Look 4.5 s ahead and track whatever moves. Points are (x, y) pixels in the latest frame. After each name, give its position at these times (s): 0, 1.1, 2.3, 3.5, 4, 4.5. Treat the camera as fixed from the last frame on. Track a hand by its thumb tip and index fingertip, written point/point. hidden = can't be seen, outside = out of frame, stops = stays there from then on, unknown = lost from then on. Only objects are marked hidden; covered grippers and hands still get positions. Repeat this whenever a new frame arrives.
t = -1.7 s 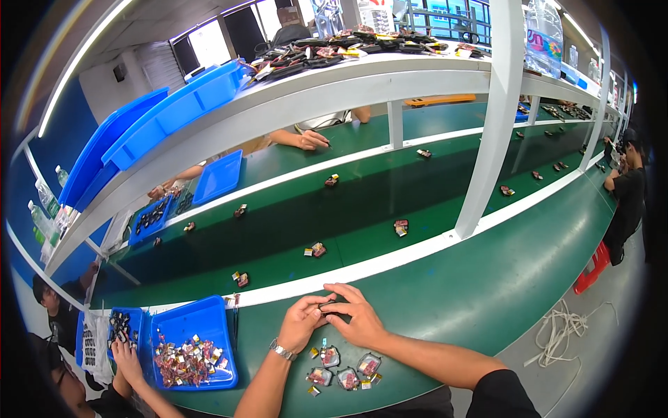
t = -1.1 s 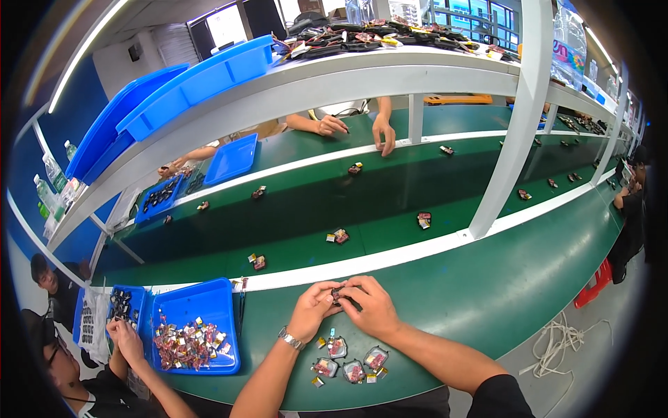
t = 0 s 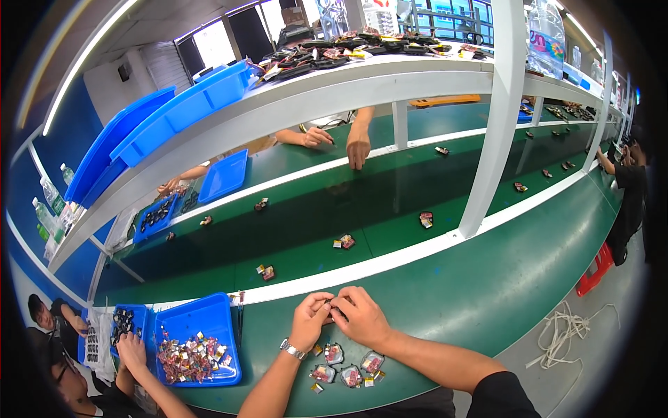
black casing with red circuit board and battery: (332, 309) (378, 236) (446, 210) stops
black casing with red circuit board and battery: (345, 241) (345, 241) (306, 313) (313, 307) (321, 310) (331, 306)
left hand: (328, 305)/(331, 296) (318, 295)/(326, 282) (327, 300)/(335, 292) (330, 304)/(334, 294) (333, 313)/(335, 297) (329, 311)/(333, 297)
right hand: (336, 311)/(338, 304) (375, 238)/(379, 225) (337, 310)/(334, 293) (343, 309)/(341, 304) (342, 316)/(341, 312) (339, 313)/(337, 307)

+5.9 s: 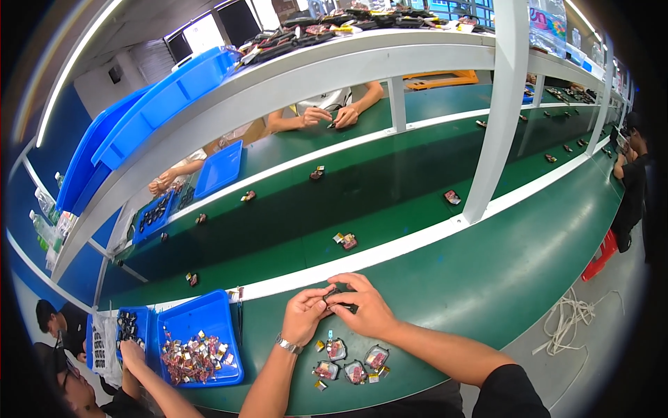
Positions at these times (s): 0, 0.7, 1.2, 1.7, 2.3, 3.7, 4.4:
black casing with red circuit board and battery: (335, 298) (315, 300) (316, 302) (322, 298) (325, 298) (405, 224) (405, 224)
black casing with red circuit board and battery: (348, 241) (348, 241) (348, 241) (348, 241) (348, 241) (306, 330) (301, 311)
left hand: (323, 301)/(324, 292) (324, 296)/(328, 285) (326, 297)/(330, 285) (330, 297)/(332, 286) (333, 300)/(333, 288) (327, 296)/(341, 292) (327, 297)/(332, 283)
right hand: (336, 309)/(329, 299) (340, 299)/(337, 293) (338, 299)/(335, 293) (339, 299)/(338, 293) (341, 296)/(340, 287) (351, 309)/(334, 285) (343, 298)/(333, 290)

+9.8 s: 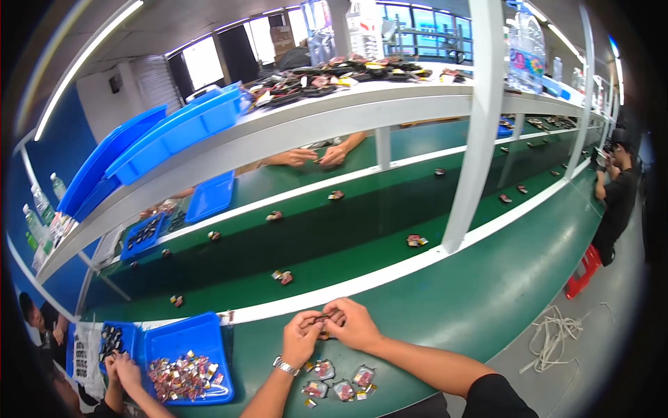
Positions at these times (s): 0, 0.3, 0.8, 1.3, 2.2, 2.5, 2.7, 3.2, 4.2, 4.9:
black casing with red circuit board and battery: (324, 321) (360, 255) (392, 243) stops
black casing with red circuit board and battery: (284, 277) (284, 277) (290, 277) (308, 340) (310, 322) stops
left hand: (320, 324)/(320, 315) (309, 314)/(309, 310) (305, 311)/(307, 311) (321, 309)/(332, 308) (313, 320)/(317, 306) (312, 319)/(315, 307) (313, 319)/(316, 307) (314, 321)/(317, 309) (312, 320)/(318, 310) (310, 321)/(312, 311)
right hand: (326, 321)/(326, 312) (364, 248)/(365, 243) (297, 281)/(309, 263) (343, 328)/(331, 310) (323, 324)/(321, 315) (323, 323)/(323, 316) (324, 322)/(323, 316) (327, 326)/(323, 320) (321, 327)/(319, 321) (320, 328)/(314, 320)

